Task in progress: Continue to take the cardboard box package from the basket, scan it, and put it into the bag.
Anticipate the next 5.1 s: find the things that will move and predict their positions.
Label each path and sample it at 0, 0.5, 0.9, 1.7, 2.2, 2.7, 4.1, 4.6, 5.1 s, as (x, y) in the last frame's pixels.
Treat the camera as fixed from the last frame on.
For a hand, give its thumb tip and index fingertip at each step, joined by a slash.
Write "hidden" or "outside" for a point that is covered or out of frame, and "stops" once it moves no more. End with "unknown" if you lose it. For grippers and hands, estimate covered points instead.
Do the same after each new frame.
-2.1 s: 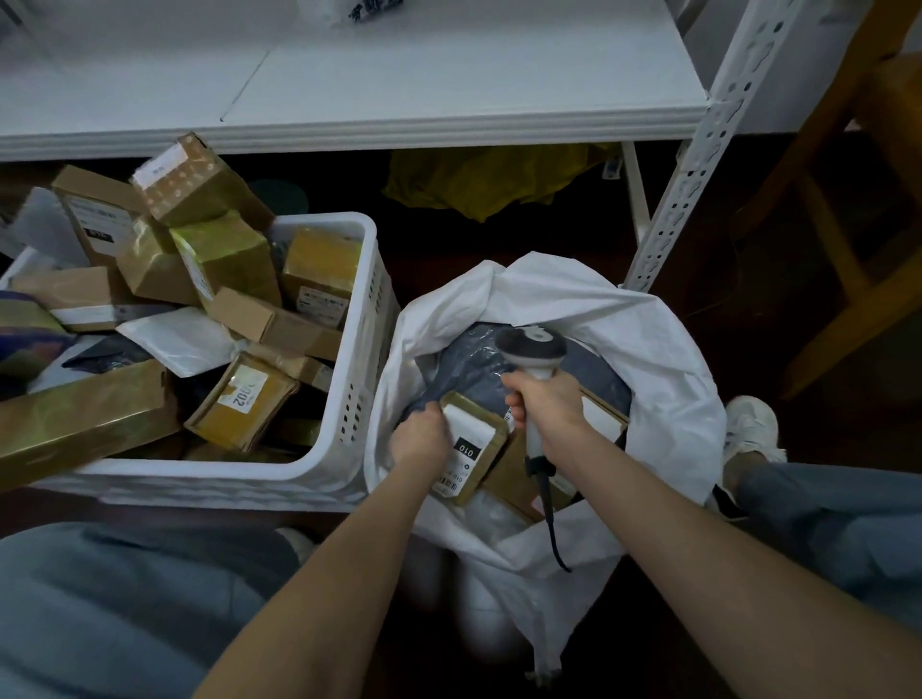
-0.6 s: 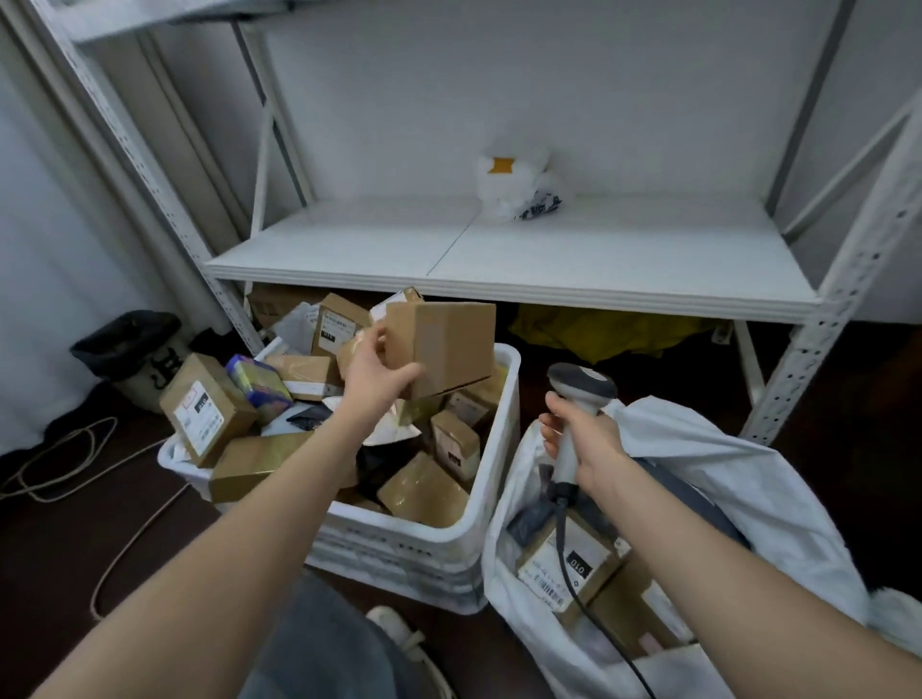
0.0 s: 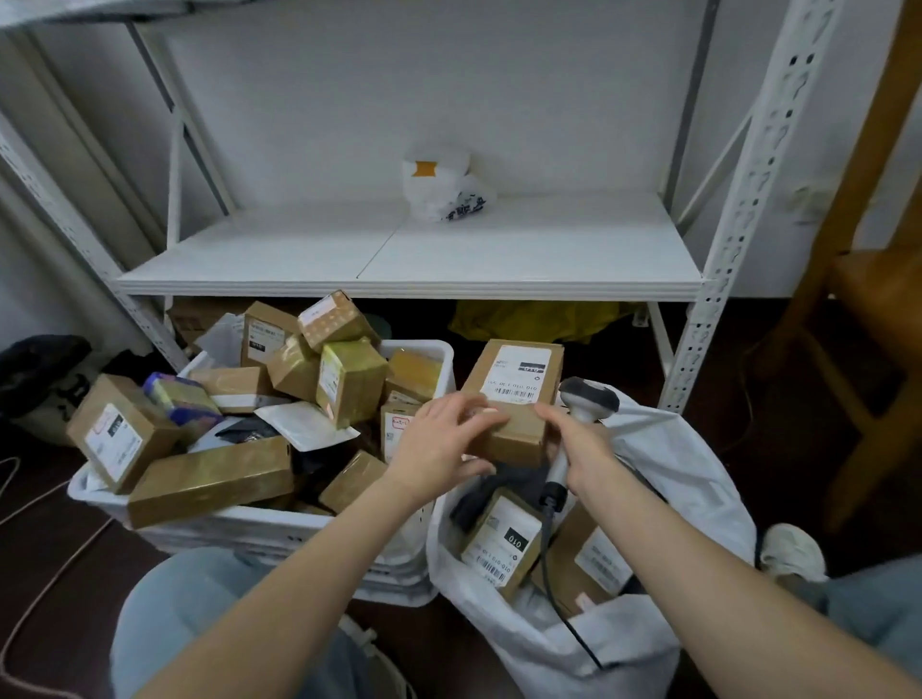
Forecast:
handheld barcode scanner: (582, 415) (622, 459) (598, 527) (598, 540) (615, 502) (628, 433) (466, 366) (416, 349) (392, 362)
flat brown cardboard box: (511, 396) (530, 423) (530, 436) (535, 444) (555, 475) (555, 439) (545, 435) stops
yellow-taped box: (350, 380) (350, 380) (350, 380) (350, 380) (350, 380) (350, 380) (350, 380) (365, 378) (368, 411)
left hand: (490, 458)/(499, 406) (496, 459)/(490, 455) (504, 480)/(495, 466) (509, 486)/(501, 473) (515, 481)/(510, 480) (530, 423)/(525, 435) (399, 384)/(394, 369) (357, 370)/(335, 361) (342, 409)/(340, 419)
right hand: (526, 404)/(542, 408) (586, 454)/(596, 457) (561, 527)/(569, 547) (562, 544)/(571, 567) (582, 505)/(586, 523) (602, 434)/(607, 445) (442, 370)/(450, 384) (393, 349)/(402, 360) (367, 367)/(384, 366)

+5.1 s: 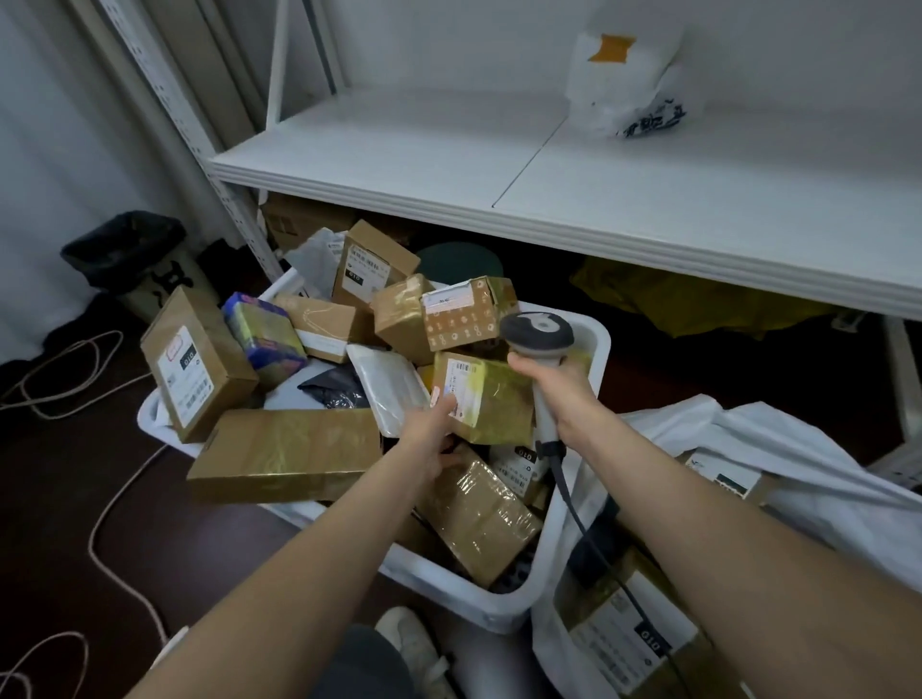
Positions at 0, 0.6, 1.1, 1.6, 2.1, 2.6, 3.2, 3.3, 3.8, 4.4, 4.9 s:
handheld barcode scanner: (539, 353) (674, 447) outside outside outside outside outside outside outside (915, 543) (597, 365)
yellow-taped box: (483, 398) (550, 420) (781, 563) (750, 556) (745, 551) (808, 541) (817, 535) (810, 529) (830, 547) (847, 549) (847, 549)
small box with patterned side: (468, 313) (468, 313) (468, 313) (468, 313) (468, 313) (468, 313) (468, 313) (468, 313) (468, 313) (468, 313) (489, 329)
left hand: (455, 398)/(447, 405) (520, 440)/(510, 426) (756, 647)/(737, 607) (767, 647)/(685, 569) (745, 627)/(695, 572) (826, 581)/(771, 535) (863, 591)/(848, 516) (841, 586)/(831, 514) (830, 563)/(838, 527) (724, 496)/(720, 453) (500, 355)/(439, 335)
right hand: (505, 356)/(523, 353) (607, 431)/(636, 427) (891, 678)/(909, 649) outside outside outside outside outside outside (852, 537)/(861, 559) (559, 369)/(566, 387)

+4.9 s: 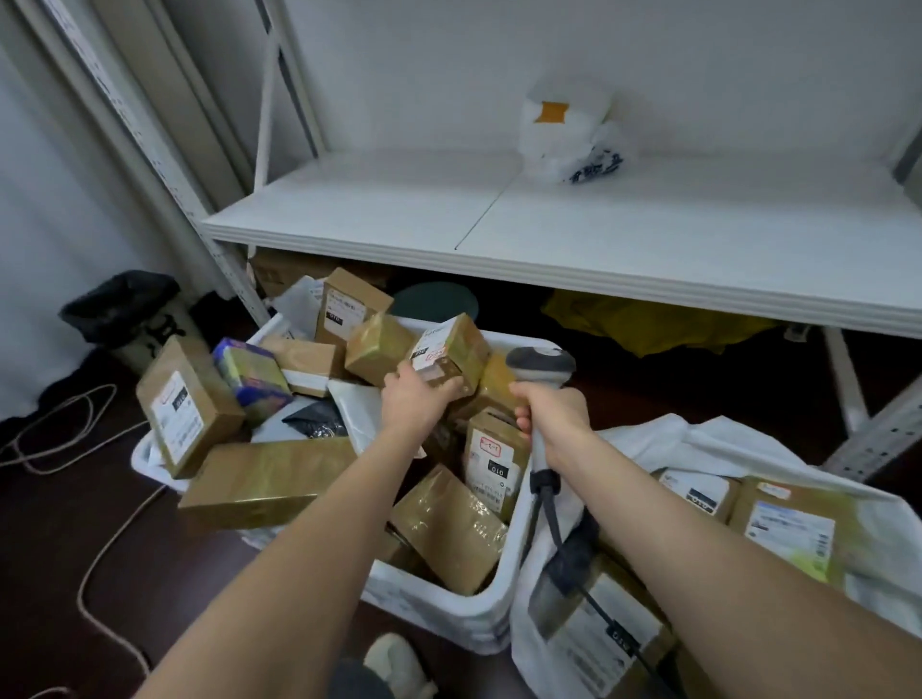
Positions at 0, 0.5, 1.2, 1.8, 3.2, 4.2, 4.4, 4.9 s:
handheld barcode scanner: (540, 379) (537, 379) (747, 497) (792, 580) (804, 684) (861, 593) (879, 617) outside
small box with patterned side: (448, 355) (446, 360) (621, 455) (641, 511) (659, 542) (745, 614) (757, 631) (785, 646)
large white woven sack: (720, 569) (720, 569) (720, 569) (720, 569) (720, 569) (720, 569) (720, 569) (689, 590)
left hand: (461, 377)/(408, 364) (454, 359)/(407, 365) (578, 461)/(582, 465) (624, 547)/(578, 508) (651, 581)/(614, 526) (733, 607)/(705, 566) (724, 613)/(693, 556) (766, 677)/(761, 589)
right hand: (508, 385)/(515, 401) (510, 384)/(514, 394) (672, 501)/(706, 497) (729, 578)/(732, 577) (735, 681)/outside (812, 596)/(808, 608) (827, 616)/(829, 624) outside

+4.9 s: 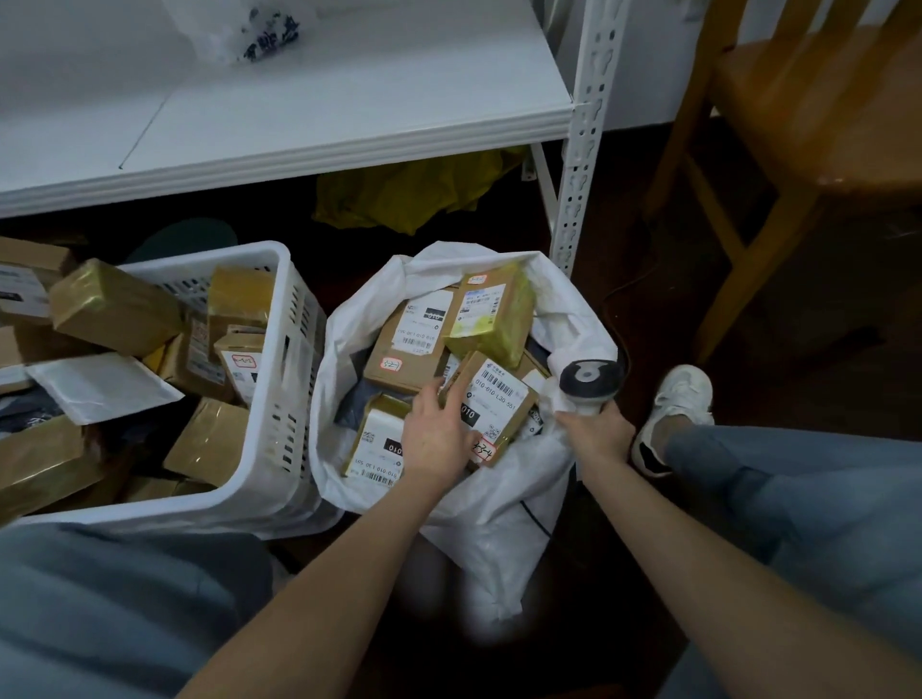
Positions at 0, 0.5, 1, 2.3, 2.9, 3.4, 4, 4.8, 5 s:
handheld barcode scanner: (589, 393) (569, 326) (535, 299) (448, 310) (515, 269) (596, 259) (614, 192) (602, 313) (592, 285)
yellow-taped box: (490, 313) (490, 313) (490, 313) (490, 313) (490, 313) (490, 313) (490, 313) (488, 338) (489, 291)
small box with patterned side: (487, 405) (485, 396) (493, 438) stops
large white woven sack: (461, 404) (453, 399) (461, 421) (482, 391) (459, 395) (453, 378) (468, 386) (443, 416) (437, 393)
left hand: (476, 431)/(461, 374) (458, 421)/(475, 364) (371, 411)/(361, 398) (281, 306)/(282, 322) (391, 282)/(366, 246) (557, 246)/(537, 228) (499, 177)/(508, 181) (482, 395)/(511, 348) (463, 321)/(488, 277)
right hand: (552, 407)/(587, 401) (549, 355)/(562, 334) (529, 327)/(545, 317) (440, 348)/(454, 341) (503, 298)/(514, 292) (585, 283)/(597, 280) (598, 216)/(610, 214) (588, 338)/(607, 334) (581, 310)/(595, 305)

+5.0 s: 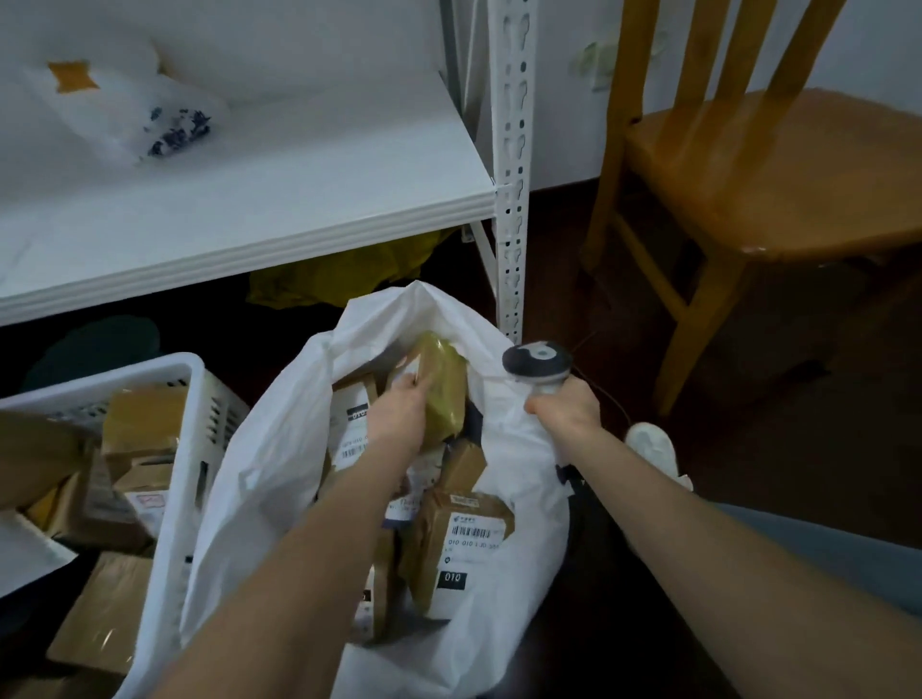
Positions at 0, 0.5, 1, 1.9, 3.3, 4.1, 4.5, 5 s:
handheld barcode scanner: (539, 372) (484, 377) (254, 456) outside (265, 473) (293, 688) outside (308, 691)
flat brown cardboard box: (350, 428) (357, 500) (307, 486) stops
yellow-taped box: (431, 386) (415, 403) stops
long taped cardboard box: outside outside outside outside (192, 455) (236, 432) (243, 437) (243, 445)
large white woven sack: (389, 497) (413, 513) stops
left hand: (406, 422)/(429, 369) (360, 446)/(384, 395) (179, 565)/(170, 516) outside (47, 594)/(98, 584) (188, 562)/(176, 532) (200, 558)/(186, 527) (208, 559)/(193, 529)
right hand: (530, 402)/(545, 391) (473, 399)/(473, 409) (242, 497)/(241, 497) outside (202, 527)/(243, 496) outside outside outside

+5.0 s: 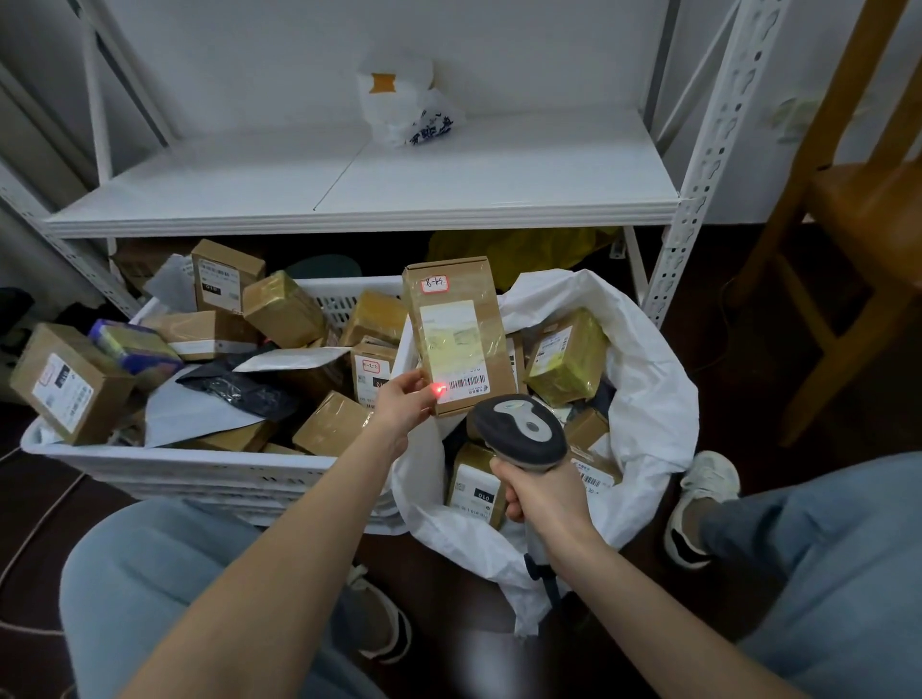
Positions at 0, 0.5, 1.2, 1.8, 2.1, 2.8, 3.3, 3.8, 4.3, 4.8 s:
handheld barcode scanner: (521, 450) (559, 375) (402, 323) (382, 322) (421, 313) (557, 365) (536, 417) (534, 427) (532, 421) (562, 372)
long taped cardboard box: (458, 334) (498, 429) (480, 459) stops
white padded mailer: (291, 359) (291, 359) (285, 360) (301, 329) (352, 338) (469, 369) (478, 387) (479, 391) (482, 391) (517, 405)
left hand: (439, 387)/(424, 373) (460, 449)/(458, 435) (338, 361)/(331, 344) (267, 303)/(270, 312) (293, 294)/(301, 298) (443, 392)/(445, 389) (456, 401)/(453, 411) (458, 407)/(452, 416) (459, 404)/(456, 412) (493, 417)/(492, 406)
right hand: (492, 467)/(500, 480) (529, 377)/(538, 392) (378, 335)/(387, 345) (360, 332)/(363, 342) (390, 324)/(401, 326) (519, 386)/(525, 391) (506, 431)/(507, 446) (504, 443)/(505, 457) (504, 440)/(508, 452) (539, 382)/(541, 392)

